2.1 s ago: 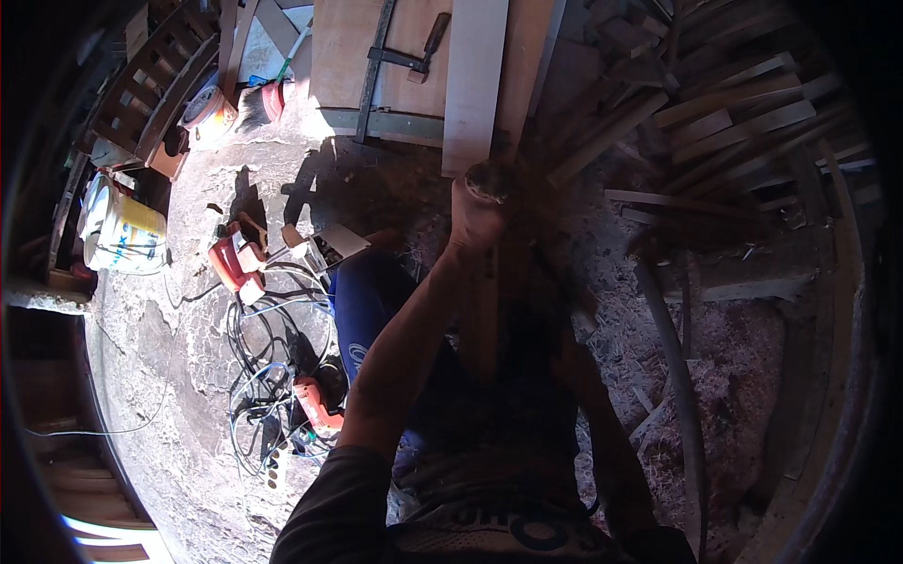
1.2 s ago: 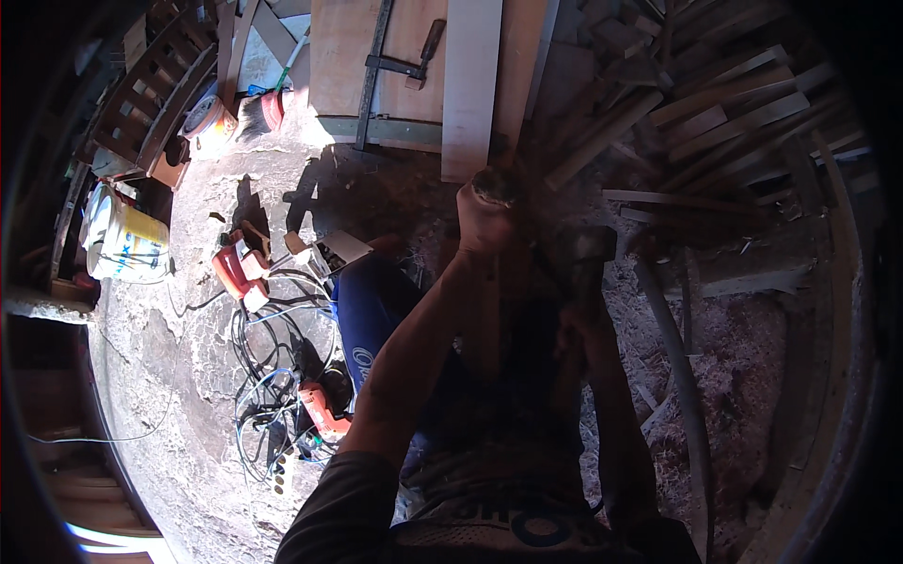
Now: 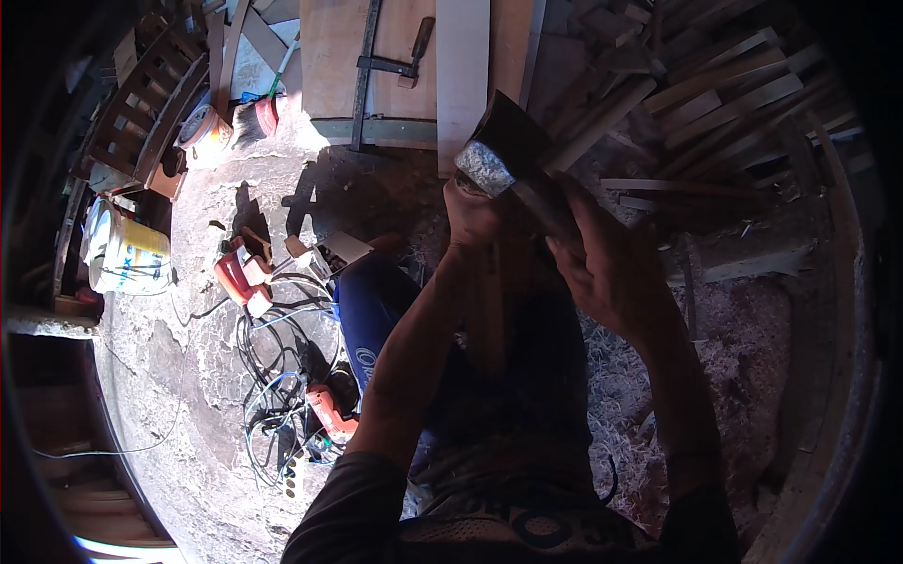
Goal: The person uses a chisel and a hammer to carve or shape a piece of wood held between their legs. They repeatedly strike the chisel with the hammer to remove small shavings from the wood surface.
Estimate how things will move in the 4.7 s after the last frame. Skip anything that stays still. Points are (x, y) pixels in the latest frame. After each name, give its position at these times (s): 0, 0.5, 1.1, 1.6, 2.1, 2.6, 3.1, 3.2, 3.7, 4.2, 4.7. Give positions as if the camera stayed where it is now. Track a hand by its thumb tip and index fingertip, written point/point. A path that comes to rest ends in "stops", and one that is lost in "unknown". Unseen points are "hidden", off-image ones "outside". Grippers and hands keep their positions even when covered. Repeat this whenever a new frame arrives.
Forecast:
chisel with mushroomed wooden handle: (470, 189) (483, 166) (481, 161) (475, 154) (496, 194) (494, 200) (488, 164) (493, 198) (493, 183) (492, 154) (471, 152)
hatchet-style hammer with wooden handle: (525, 176) (549, 83) (625, 41) (515, 111) (531, 179) (530, 188) (517, 135) (524, 185) (511, 162) outside (546, 216)
left hand: (513, 184)/(508, 168) (512, 167)/(510, 161) (510, 158)/(511, 158) (508, 158)/(510, 151) (523, 173)/(523, 170) (530, 182)/(528, 174) (522, 169)/(523, 166) (530, 179)/(532, 175) (524, 164)/(526, 157) (512, 151)/(503, 157) (487, 146)/(484, 152)
right hand: (560, 240)/(562, 174) (580, 189)/(594, 94) (589, 124)/(611, 29) (572, 192)/(566, 116) (574, 229)/(567, 172) (573, 229)/(562, 190) (563, 173)/(555, 125) (569, 225)/(557, 179) (567, 180)/(558, 137) (571, 41)/(579, 3) (557, 272)/(568, 233)

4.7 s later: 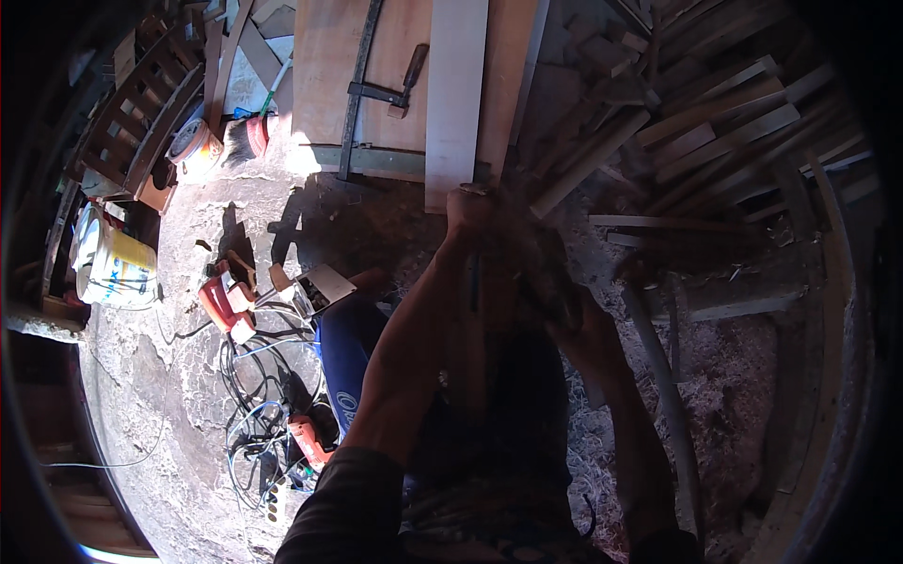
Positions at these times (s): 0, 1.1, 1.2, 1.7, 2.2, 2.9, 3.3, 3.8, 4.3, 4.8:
chisel with mushroomed wooden handle: (476, 193) (470, 46) (468, 140) (483, 260) (475, 257) (489, 262) (486, 286) (480, 284) (471, 376) (488, 389)
hatchet-style hammer with wooden handle: (543, 268) (527, 374) (520, 367) (579, 314) (567, 329) (602, 303) (527, 293) (505, 266) (496, 361) (587, 361)
left hand: (491, 190)/(488, 194) (584, 87)/(545, 96) (548, 146)/(519, 160) (523, 266)/(518, 250) (518, 258)/(515, 251) (527, 275)/(529, 260) (523, 284)/(521, 263) (512, 290)/(521, 272) (505, 403)/(513, 384) (492, 409)/(495, 404)
right hand: (549, 324)/(563, 285) (541, 395)/(532, 389) (546, 372)/(537, 362) (567, 347)/(573, 327) (550, 368)/(559, 351) (569, 355)/(591, 308) (558, 341)/(571, 286) (533, 313)/(536, 266) (484, 406)/(490, 389) (527, 402)/(551, 380)

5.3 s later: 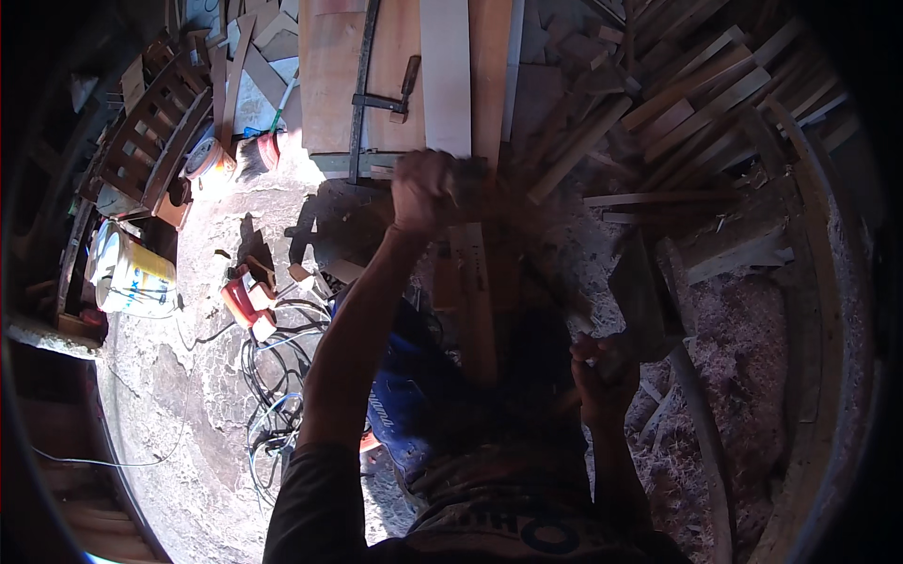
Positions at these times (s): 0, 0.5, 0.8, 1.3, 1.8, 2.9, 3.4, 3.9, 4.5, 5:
chisel with mushroomed wooden handle: (463, 178) (477, 208) (459, 218) (458, 211) (488, 227) (475, 259) (489, 246) (468, 150) (474, 201) (458, 205)
hatchet-style hammer with wooden handle: (635, 317) (599, 312) (587, 310) (588, 310) (577, 303) (513, 255) (552, 321) (543, 348) stops
left hand: (455, 187)/(453, 186) (510, 212)/(507, 209) (491, 214)/(490, 214) (487, 207)/(487, 211) (506, 224)/(500, 220) (505, 257)/(509, 246) (519, 247)/(514, 236) (507, 145)/(501, 150) (501, 203)/(499, 200) (493, 199)/(492, 200)
right hand: (576, 363)/(601, 343) (560, 367)/(576, 345) (553, 364)/(567, 342) (555, 360)/(566, 340) (549, 355)/(561, 326) (554, 304)/(550, 257) (555, 362)/(569, 340) stops

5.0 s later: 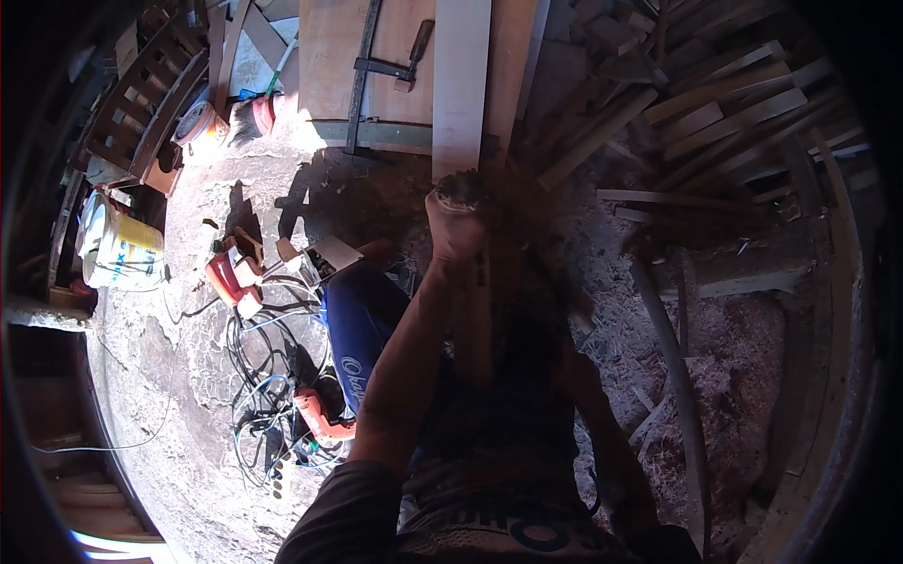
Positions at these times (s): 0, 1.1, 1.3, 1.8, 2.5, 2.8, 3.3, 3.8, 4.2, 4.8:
chisel with mushroomed wooden handle: (460, 193) (469, 188) (472, 188) (473, 178) (476, 187) (477, 184) (475, 170) (482, 192) (474, 166) (480, 171)
hatchet-style hammer with wooden handle: (543, 345) (534, 217) (506, 158) (544, 69) (550, 152) (557, 75) (524, 67) (502, 192) (507, 82) (658, 168)
left hand: (500, 189)/(500, 190) (503, 189)/(504, 182) (509, 190)/(508, 174) (501, 180)/(501, 175) (510, 187)/(508, 178) (506, 185)/(505, 180) (505, 172)/(504, 168) stops
right hand: (551, 365)/(565, 344) (556, 287)/(572, 229) (547, 247)/(553, 185) (563, 183)/(585, 87) (562, 240)/(579, 160) (567, 200)/(583, 101) (567, 176)/(576, 78) (548, 244)/(543, 172) (553, 185)/(547, 126) (605, 43)/outside

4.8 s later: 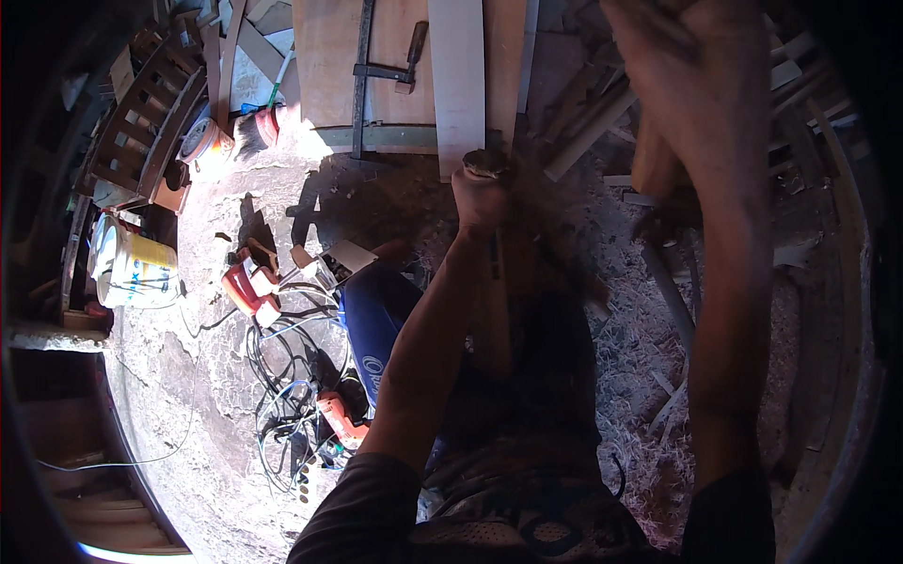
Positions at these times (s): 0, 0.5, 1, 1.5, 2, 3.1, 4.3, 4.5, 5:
chisel with mushroomed wooden handle: (485, 166) (477, 150) (497, 216) (483, 194) (487, 178) (474, 161) (503, 262) (491, 182) (514, 209)
hatchet-style hammer with wooden handle: (653, 148) (600, 43) (522, 204) (512, 179) (659, 22) (513, 124) (545, 200) (565, 239) (550, 323)
left hand: (510, 162)/(508, 161) (498, 149)/(498, 153) (527, 190)/(525, 180) (523, 186)/(520, 175) (508, 172)/(507, 167) (502, 164)/(501, 162) (530, 242)/(527, 229) (510, 182)/(506, 183) (548, 219)/(542, 203)
right hand: (591, 33)/outside (581, 100)/(579, 20) (568, 254)/(557, 194) (564, 215)/(552, 169) (592, 45)/outside (568, 188)/(560, 120) (573, 249)/(569, 207) (566, 283)/(583, 238) (573, 355)/(573, 320)

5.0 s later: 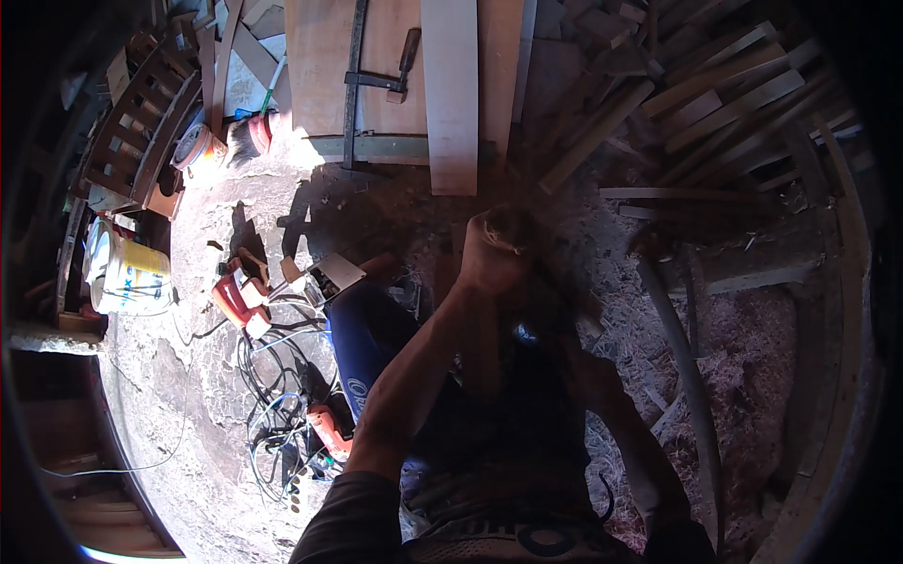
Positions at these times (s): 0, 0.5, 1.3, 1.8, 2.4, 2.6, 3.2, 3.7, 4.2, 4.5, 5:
chisel with mushroomed wooden handle: (508, 231) (457, 239) (479, 233) (478, 267) (468, 261) (471, 306) (474, 247) (477, 192) (452, 191) (467, 197) (468, 198)
hatchet-style hammer with wooden handle: (543, 343) (541, 262) (566, 294) (514, 265) (471, 185) (469, 248) (466, 380) (625, 364) (547, 361) stops
left hand: (543, 243)/(538, 226) (506, 234)/(496, 232) (519, 240)/(517, 229) (515, 251)/(515, 238) (496, 265)/(502, 255) (500, 316)/(505, 304) (500, 398)/(506, 388) (494, 199)/(492, 198) (489, 189)/(483, 191) (500, 192)/(494, 198) (502, 193)/(497, 201)
right hand: (565, 375)/(567, 341) (550, 303)/(561, 274) (548, 354)/(558, 318) (562, 315)/(558, 263) (478, 259)/(482, 218) (479, 317)/(481, 282) (478, 413)/(483, 391) (577, 407)/(587, 392) (549, 391)/(564, 370) (539, 394)/(558, 366) (541, 393)/(561, 366)

